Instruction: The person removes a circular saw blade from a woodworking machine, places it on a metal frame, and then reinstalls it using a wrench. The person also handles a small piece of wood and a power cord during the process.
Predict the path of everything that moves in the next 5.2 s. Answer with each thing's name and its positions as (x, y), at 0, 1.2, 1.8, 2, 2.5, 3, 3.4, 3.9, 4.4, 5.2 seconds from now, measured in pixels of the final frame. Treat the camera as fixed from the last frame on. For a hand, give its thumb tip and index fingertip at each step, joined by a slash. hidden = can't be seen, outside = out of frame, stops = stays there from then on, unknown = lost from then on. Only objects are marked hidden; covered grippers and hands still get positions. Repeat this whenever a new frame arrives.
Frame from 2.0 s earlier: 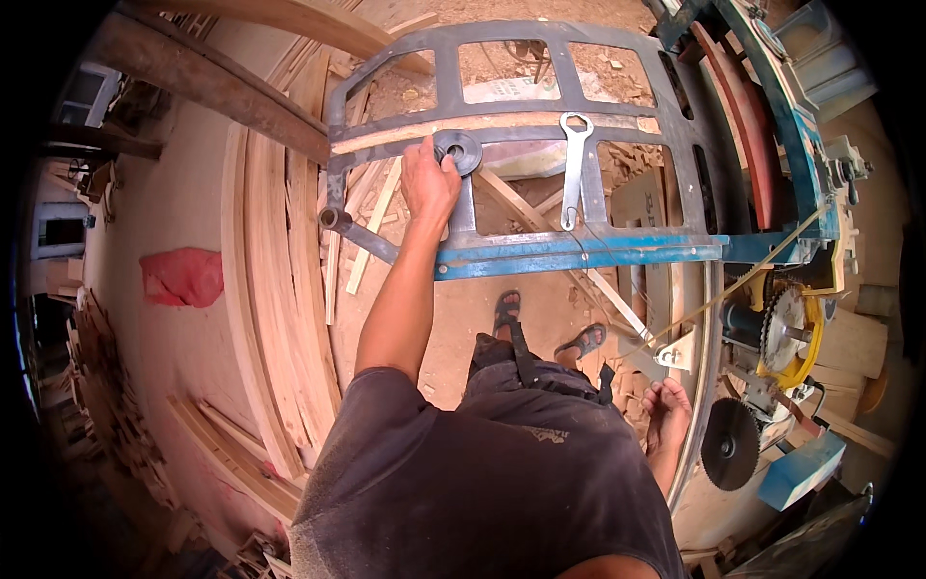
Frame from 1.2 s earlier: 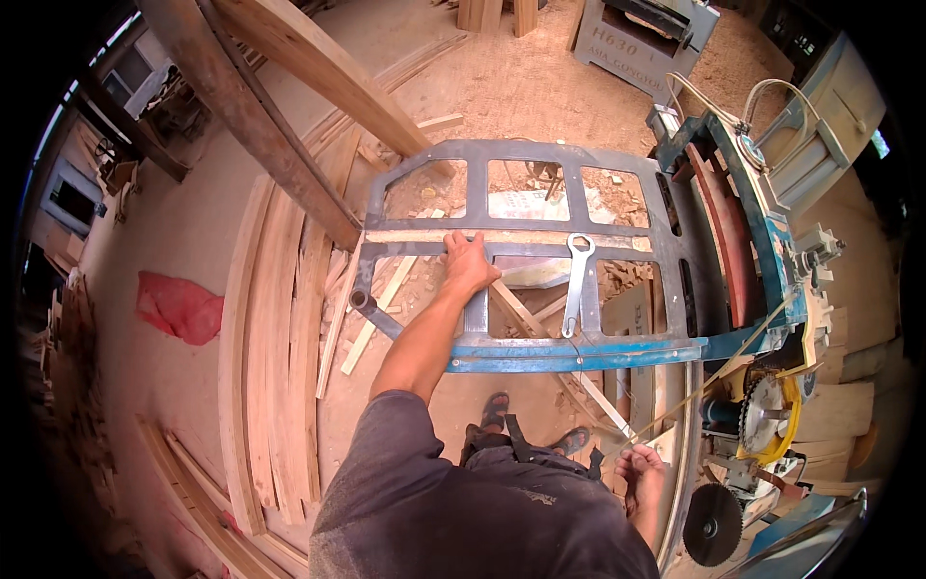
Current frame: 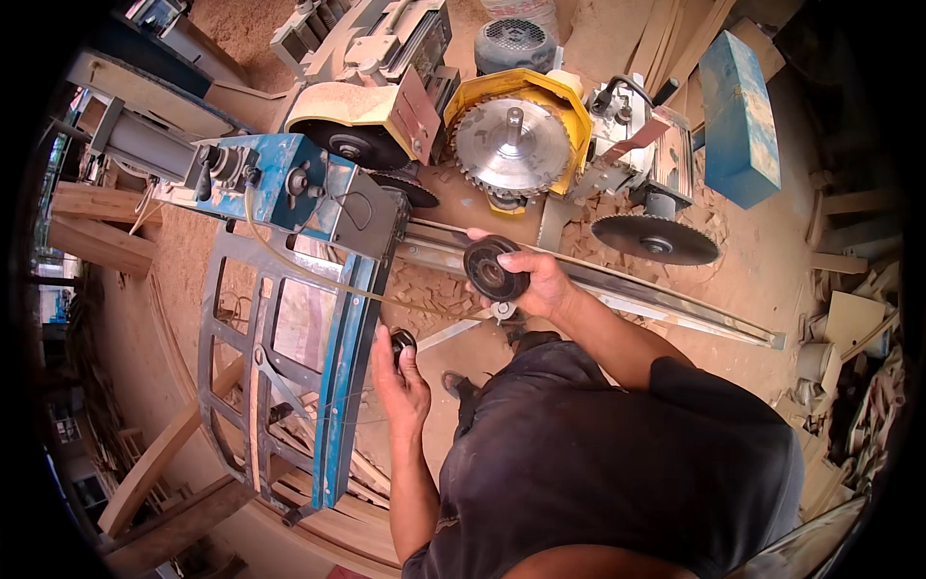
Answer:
round metal blade flange: (496, 268) (513, 136) stops
dark cylindrical spacer sleeve: (291, 517) (291, 517) (291, 517) (291, 517) (291, 517) (293, 507) (295, 500) (326, 449) (459, 178) (507, 113)
dark hex arbor nut: (401, 343) (423, 381) (480, 303) (501, 273) (511, 276) (471, 331) (459, 358) (500, 340) (606, 307) (628, 330)
left hand: (405, 349)/(387, 326) (427, 380)/(405, 368) (493, 305)/(468, 264) (470, 328)/(443, 305) (301, 497)/(285, 520) (303, 504)/(287, 506) (303, 494)/(285, 495) (343, 441)/(317, 437) (487, 185)/(460, 160) (516, 131)/(509, 101)
right hand: (507, 262)/(473, 236) (523, 121)/(535, 84) (469, 291)/(463, 271) (504, 266)/(490, 257) (502, 255)/(496, 271) (460, 311)/(458, 322) (451, 340)/(450, 349) (498, 327)/(491, 332) (613, 294)/(605, 298) (638, 322)/(629, 321)

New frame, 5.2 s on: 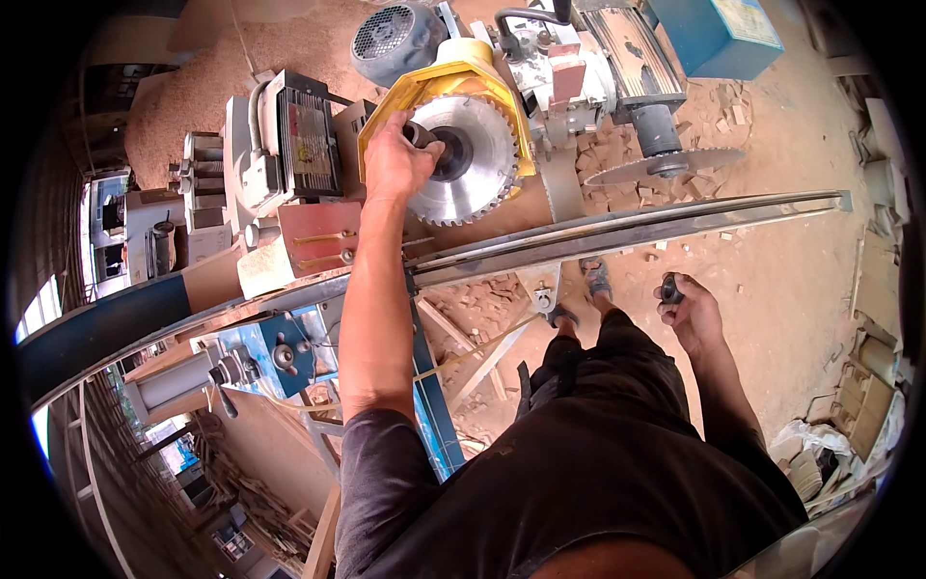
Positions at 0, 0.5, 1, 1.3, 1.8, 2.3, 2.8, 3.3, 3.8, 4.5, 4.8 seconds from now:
dark cylindrical spacer sleeve: (418, 138) (421, 141) (416, 145) (415, 145) (430, 147) (438, 145) stops
dark hex arbor nut: (671, 289) (662, 297) (673, 296) (679, 294) (686, 286) (620, 250) (430, 139) (429, 129) stops
left hand: (439, 151)/(414, 120) (435, 150)/(417, 119) (425, 159)/(416, 116) (424, 156)/(403, 123) (427, 161)/(421, 108) (392, 308)/(384, 297) (396, 413)/(385, 411) (395, 401)/(404, 391) stops
right hand: (680, 277)/(669, 278) (670, 284)/(660, 284) (681, 285)/(672, 285) (688, 282)/(678, 281) (693, 274)/(684, 273) (619, 267)/(607, 237) (434, 157)/(415, 130) (440, 141)/(417, 118) (431, 148)/(430, 111) (428, 152)/(411, 120) (429, 144)/(415, 111)

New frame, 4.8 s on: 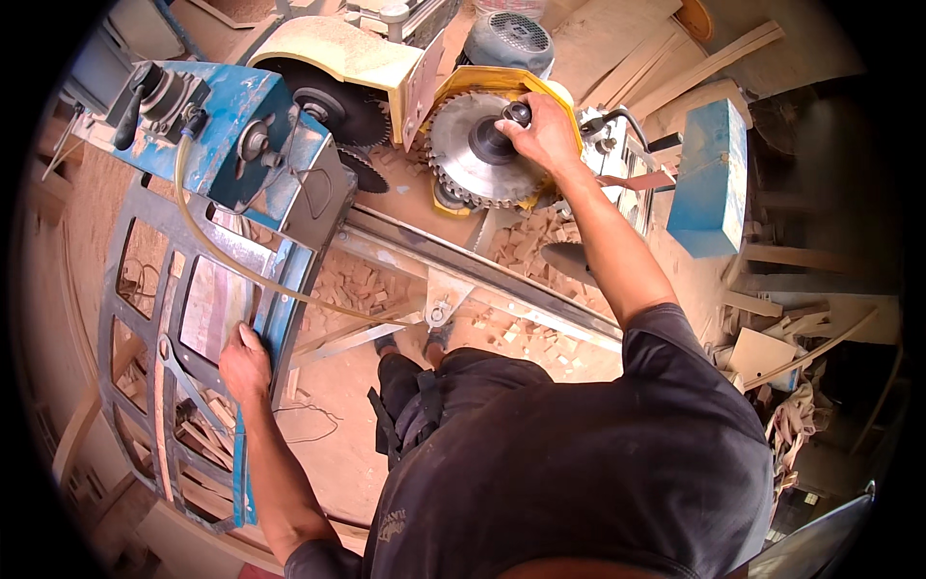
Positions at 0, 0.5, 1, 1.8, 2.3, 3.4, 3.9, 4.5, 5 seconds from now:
dark hex arbor nut: (517, 113) (507, 113) (512, 113) (516, 116) (516, 116) (509, 110) (522, 105) (538, 107) (516, 117)
flat silver ring wrench: (187, 382) (187, 382) (187, 382) (187, 382) (187, 382) (187, 382) (187, 382) (189, 373) (106, 461)
left hand: (244, 325)/(244, 329) (240, 327)/(239, 331) (239, 324)/(239, 330) (242, 324)/(242, 329) (242, 323)/(243, 330) (244, 324)/(235, 323) (233, 336)/(217, 329) (217, 405)/(205, 396) (165, 465)/(144, 457)
right hand: (507, 124)/(518, 97) (494, 124)/(517, 104) (500, 122)/(516, 97) (542, 130)/(551, 91) (535, 126)/(539, 84) (498, 106)/(499, 87) (519, 101)/(517, 85) (531, 111)/(530, 95) (516, 183)/(515, 158)

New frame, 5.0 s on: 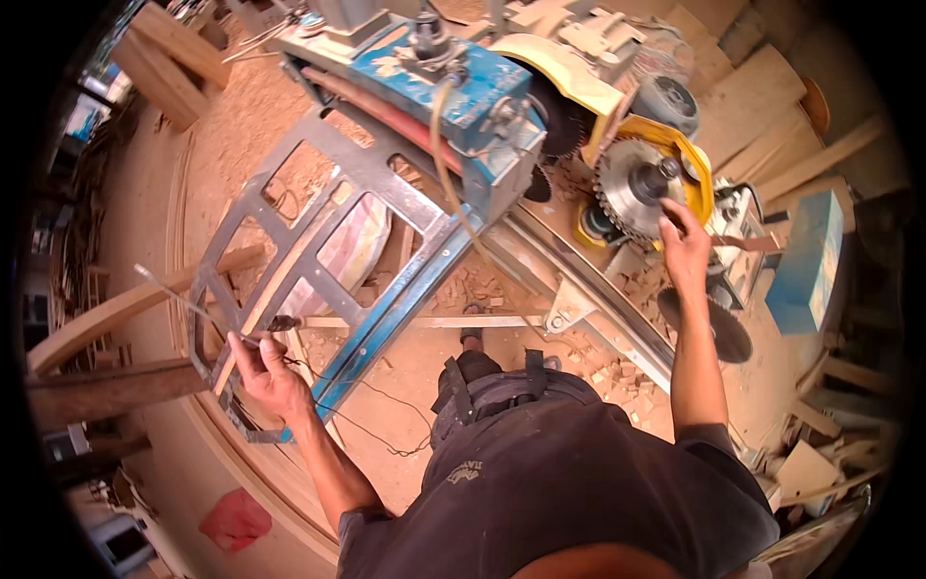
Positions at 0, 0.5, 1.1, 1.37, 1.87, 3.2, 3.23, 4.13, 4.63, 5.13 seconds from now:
dark hex arbor nut: (668, 169) (668, 169) (668, 169) (668, 169) (668, 169) (671, 170) (672, 171) (668, 172) (671, 188) (673, 189)
flat silver ring wrench: (195, 308) (672, 280) (683, 291) (687, 269) (676, 226) (640, 190) (639, 190) (664, 203) (688, 218) (693, 215)
left hand: (261, 341)/(239, 327) (641, 343)/(649, 312) (587, 195)/(594, 195) (586, 182)/(594, 183) (576, 205)/(583, 208) (570, 211)/(580, 217) (570, 211)/(580, 217) (566, 210)/(578, 217) stops
right hand: (662, 221)/(665, 201) (639, 306)/(629, 297) (681, 316)/(670, 317) (682, 292)/(670, 295) (680, 247)/(669, 253) (625, 204)/(621, 191) (624, 204)/(620, 191) (638, 225)/(634, 218) (697, 230)/(693, 245) (702, 225)/(698, 236)

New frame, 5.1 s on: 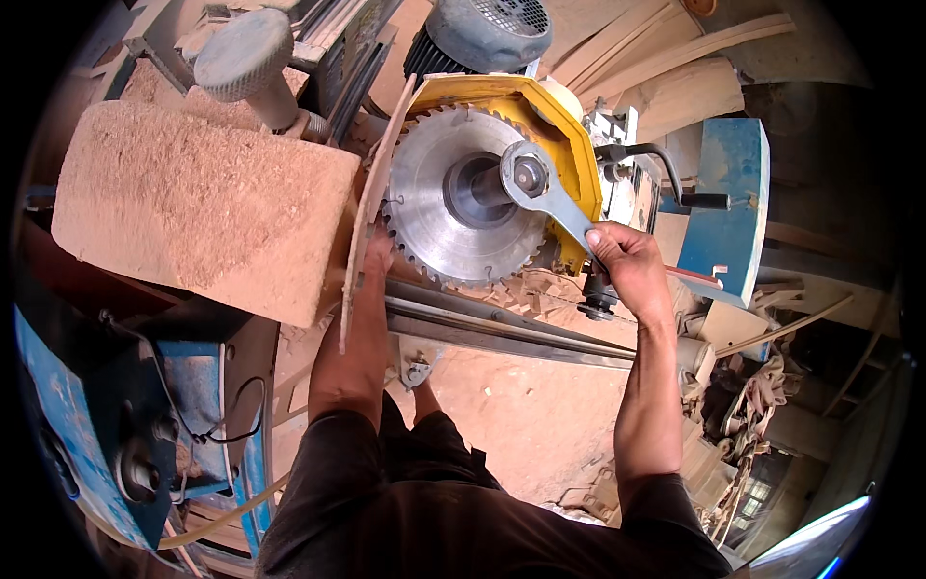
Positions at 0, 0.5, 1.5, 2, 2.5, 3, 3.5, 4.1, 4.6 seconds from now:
flat silver ring wrench: (569, 219) (539, 249) (474, 262) (561, 254) (559, 239) (484, 266) (462, 258) (489, 271) (589, 282)
left hand: (372, 209)/(386, 202) (365, 209)/(376, 202) (383, 204)/(387, 198) (375, 200)/(387, 193) (372, 198)/(388, 191) (385, 205)/(402, 198) (393, 189)/(410, 183) (383, 198)/(397, 190) (385, 202)/(398, 193)
right hand: (586, 232)/(579, 245) (548, 257)/(537, 282) (465, 280)/(451, 263) (567, 253)/(552, 282) (559, 235)/(557, 266) (482, 262)/(458, 259) (453, 259)/(431, 253) (483, 286)/(459, 262) (574, 305)/(545, 276)

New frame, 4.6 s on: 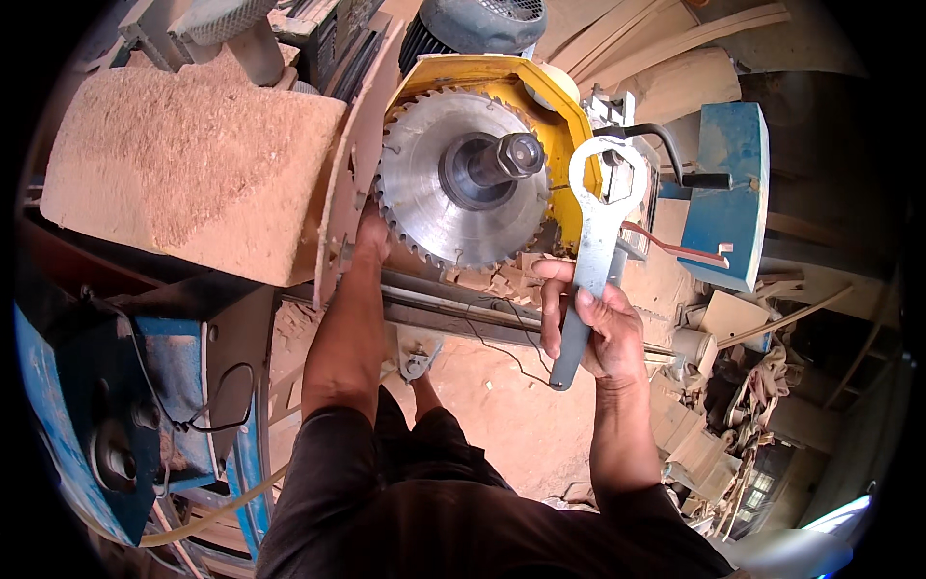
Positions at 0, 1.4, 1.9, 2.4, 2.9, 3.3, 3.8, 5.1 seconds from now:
dark hex arbor nut: (519, 155) (517, 152) (516, 157) (502, 160) (513, 164) (476, 150) (463, 135) (457, 78)
flat silver ring wrench: (592, 261) (492, 243) (471, 236) (452, 229) (459, 233) (425, 215) (418, 210) (534, 493)
left hand: (380, 192)/(393, 183) (378, 189)/(395, 185) (387, 197)/(402, 197) (371, 227)/(383, 228) (361, 256)/(367, 244) (320, 319)/(323, 299) (323, 449)/(310, 429) (214, 503)/(206, 493)
right hand: (577, 285)/(545, 257) (489, 251)/(457, 256) (449, 251)/(421, 249) (423, 234)/(403, 223) (440, 240)/(420, 228) (402, 213)/(388, 206) (391, 200)/(382, 202) (526, 495)/(524, 496)

